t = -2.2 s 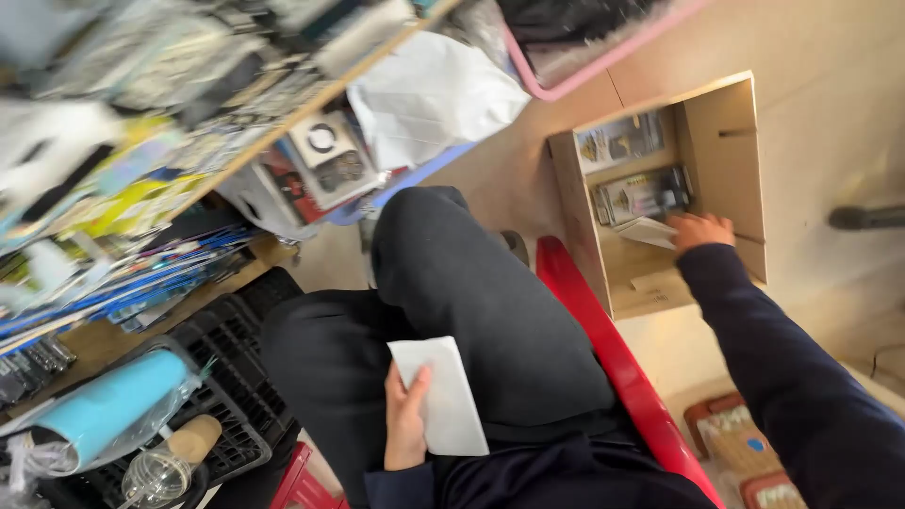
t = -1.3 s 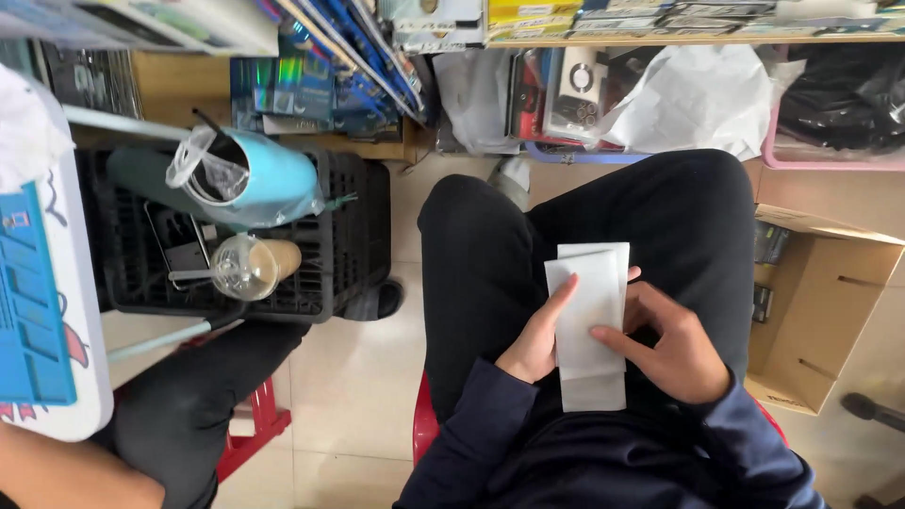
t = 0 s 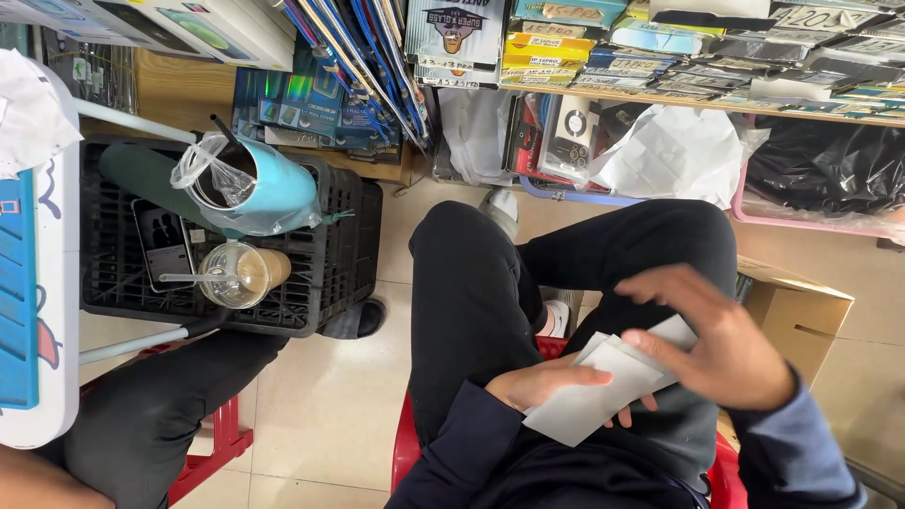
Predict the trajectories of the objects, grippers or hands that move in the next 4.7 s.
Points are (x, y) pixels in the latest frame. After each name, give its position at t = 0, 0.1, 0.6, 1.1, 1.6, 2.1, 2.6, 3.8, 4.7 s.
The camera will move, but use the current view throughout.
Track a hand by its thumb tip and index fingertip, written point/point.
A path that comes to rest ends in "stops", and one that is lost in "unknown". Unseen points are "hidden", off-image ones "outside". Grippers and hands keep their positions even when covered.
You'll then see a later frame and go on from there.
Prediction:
stack of white sleeves: (601, 386) (587, 390) (572, 371) (571, 366) (575, 362) (584, 357) (546, 333) (459, 305) (470, 292)
anti-static screen protector box with handwritten label: (726, 340) (726, 340) (726, 340) (726, 340) (723, 337) (750, 336) outside (567, 279) (545, 301)
left hand: (612, 377)/(641, 392) (608, 383)/(637, 400) (575, 341)/(604, 330) (575, 318)/(585, 314) (577, 317)/(581, 315) (584, 315)/(589, 303) (528, 280)/(540, 265) (407, 294)/(412, 256) (484, 277)/(448, 256)
right hand: (627, 339)/(622, 293) (627, 331)/(593, 319) (813, 274)/(769, 276) (667, 358)/(680, 345) (664, 353)/(666, 318) (688, 344)/(726, 322) outside (559, 299)/(545, 229) (532, 340)/(505, 270)

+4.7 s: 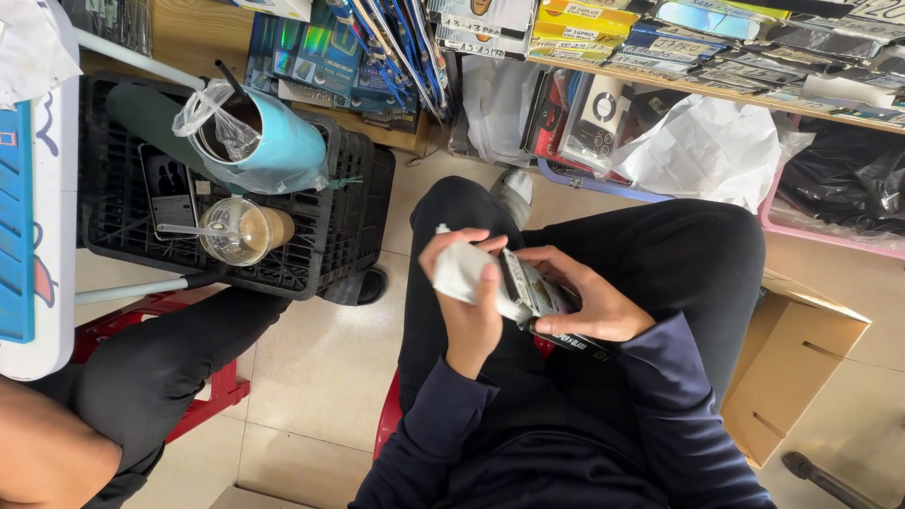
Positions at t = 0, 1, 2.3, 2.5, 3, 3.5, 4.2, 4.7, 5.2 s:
anti-static screen protector box with handwritten label: (549, 300) (574, 296) (581, 306) (581, 308) (583, 308) (587, 302) (564, 282) (555, 265) (472, 142)
left hand: (489, 263)/(454, 237) (542, 277)/(537, 230) (532, 260)/(539, 251) (536, 263)/(540, 251) (539, 264)/(542, 258) (547, 273)/(552, 262) (522, 263)/(521, 247) (530, 272)/(500, 231) (426, 215)/(408, 193)
right hand: (531, 333)/(512, 258) (565, 241)/(537, 238) (555, 243)/(537, 275) (559, 242)/(541, 275) (554, 237)/(529, 254) (580, 277)/(539, 229) (542, 306)/(543, 223) (567, 261)/(594, 203) (616, 214)/(598, 217)

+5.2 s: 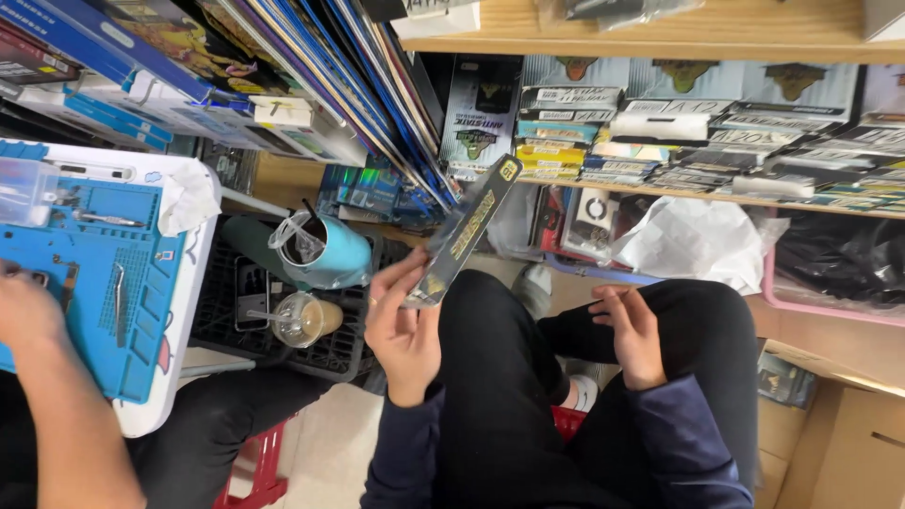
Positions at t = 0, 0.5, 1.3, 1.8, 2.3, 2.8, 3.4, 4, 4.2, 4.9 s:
anti-static screen protector box with handwritten label: (464, 233) (471, 185) (478, 112) stops
light blue anti-static screen protector box: (782, 379) (782, 379) (782, 379) (782, 379) (782, 379) (782, 379) (782, 379) (803, 410) (836, 428) (626, 277)
left hand: (437, 286)/(423, 270) (471, 239)/(498, 235) (463, 173)/(486, 149) (553, 313)/(552, 296) (556, 311)/(556, 303) (554, 312)/(553, 306) (545, 312)/(543, 307) (550, 315)/(548, 306) (554, 316)/(550, 307) (588, 324)/(594, 288)
right hand: (611, 290)/(598, 294) (603, 289)/(590, 295) (598, 291)/(586, 294) (593, 293)/(581, 297) (747, 311)/(720, 304) (747, 408)/(730, 414) (717, 367)/(709, 393) (765, 429)/(773, 448) (821, 456)/(817, 454) (642, 343)/(637, 314)

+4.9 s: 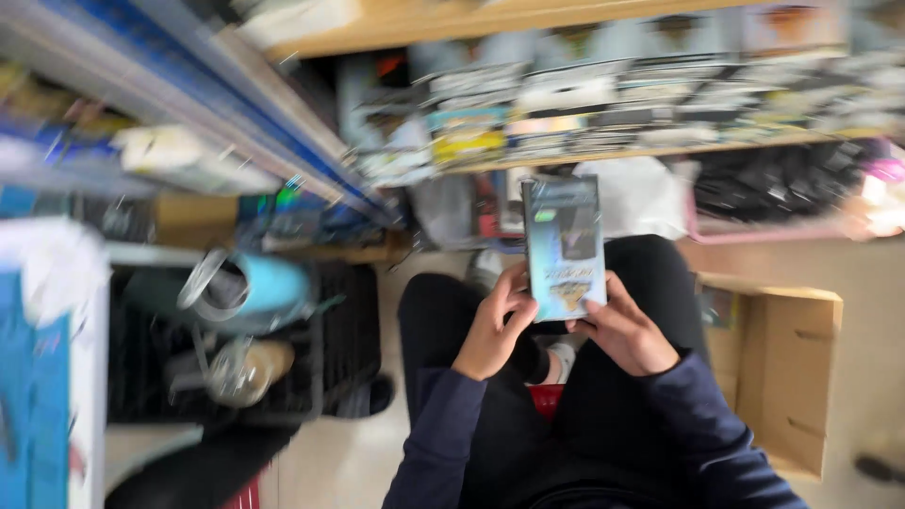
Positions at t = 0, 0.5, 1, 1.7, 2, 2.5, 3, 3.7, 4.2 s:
light blue anti-static screen protector box: (564, 247) (513, 262) (511, 266) (497, 258) (542, 300) (539, 302) (505, 295) (510, 318) (465, 280)
left hand: (539, 302)/(537, 264) (516, 288)/(502, 268) (517, 281)/(499, 257) (501, 274)/(477, 257) (564, 330)/(511, 272) (554, 315)/(542, 270) (482, 318)/(474, 285) (519, 351)/(494, 333) (437, 301)/(451, 294)
right hand: (592, 305)/(583, 279) (552, 307)/(543, 287) (572, 293)/(567, 267) (568, 290)/(561, 271) (590, 269)/(548, 283) (584, 276)/(557, 280) (567, 293)/(542, 280) (567, 296)/(544, 275) (568, 282)/(553, 283)

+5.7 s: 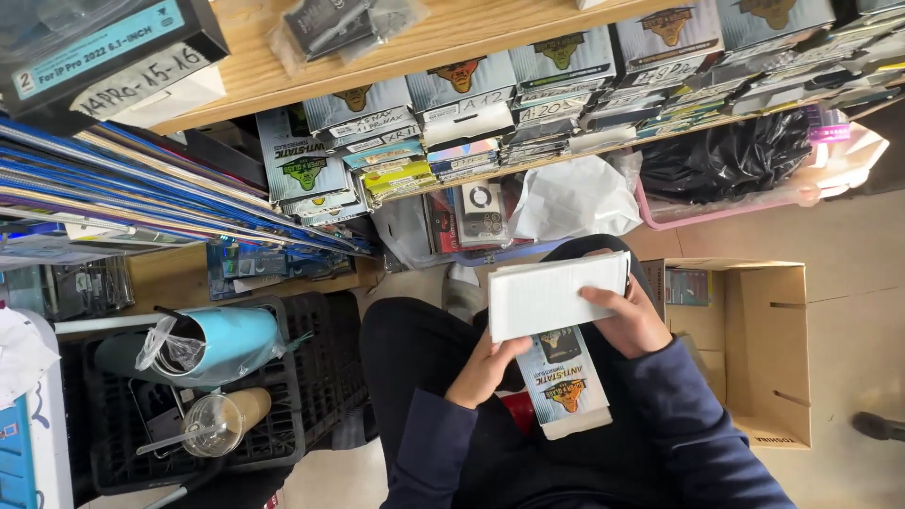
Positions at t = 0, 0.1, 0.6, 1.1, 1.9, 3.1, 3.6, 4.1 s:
light blue anti-static screen protector box: (561, 375) (561, 375) (525, 358) (713, 271) (675, 367) hidden hidden hidden
stack of white-sleeved screen protectors: (559, 296) (552, 291) (485, 286) (450, 283) (459, 287) (471, 307) (488, 298) (490, 316)
left hand: (533, 341)/(526, 295) (544, 362)/(525, 294) (467, 296)/(465, 292) (430, 294)/(447, 277) (443, 293)/(448, 278) (485, 290)/(476, 273) (478, 289)/(459, 286) (450, 289)/(469, 279)
right hand: (581, 294)/(580, 269) (566, 289)/(584, 271) (521, 329)/(530, 263) (740, 280)/(745, 266) (712, 337)/(726, 336) (513, 274)/(489, 285) (526, 259)/(526, 259) (528, 274)/(533, 235)

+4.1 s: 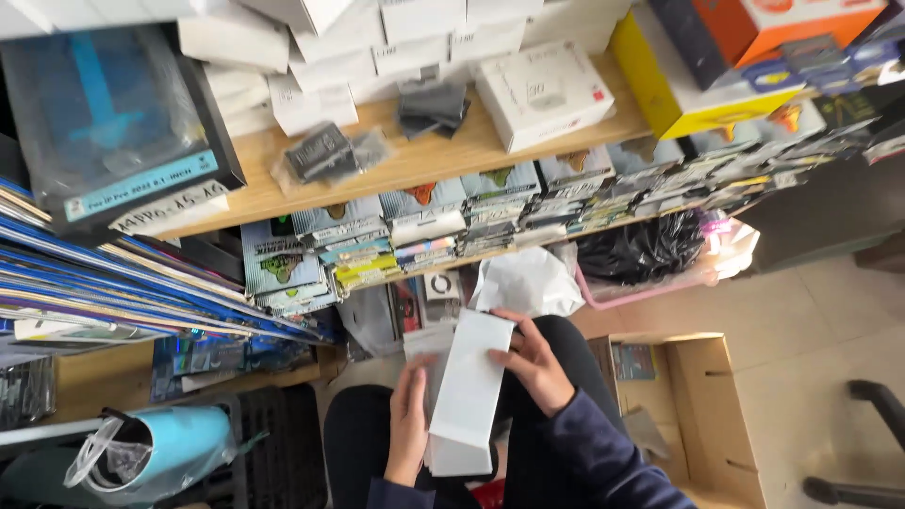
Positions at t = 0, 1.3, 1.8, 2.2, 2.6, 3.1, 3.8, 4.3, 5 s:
stack of white-sleeved screen protectors: (460, 396) (473, 413) (456, 418) (458, 420) (452, 417) (453, 417) (454, 416) (450, 416) (441, 408)
black screen protector with gold logo: hidden (526, 329) (496, 353) (497, 352) (475, 345) (482, 348) (481, 345) (473, 344) (454, 332)
left hand: (420, 371)/(438, 361) (475, 400)/(481, 407) (453, 394)/(462, 382) (454, 387)/(463, 404) (437, 380)/(452, 391) (445, 383)/(453, 398) (444, 380)/(447, 401) (435, 380)/(441, 400) (421, 374)/(433, 394)
right hand: (493, 352)/(494, 317) (534, 338)/(546, 305) (518, 323)/(507, 316) (512, 326)/(509, 307) (470, 381)/(455, 342) (496, 334)/(499, 291) (481, 364)/(464, 333) (486, 351)/(473, 317) (465, 398)/(442, 383)

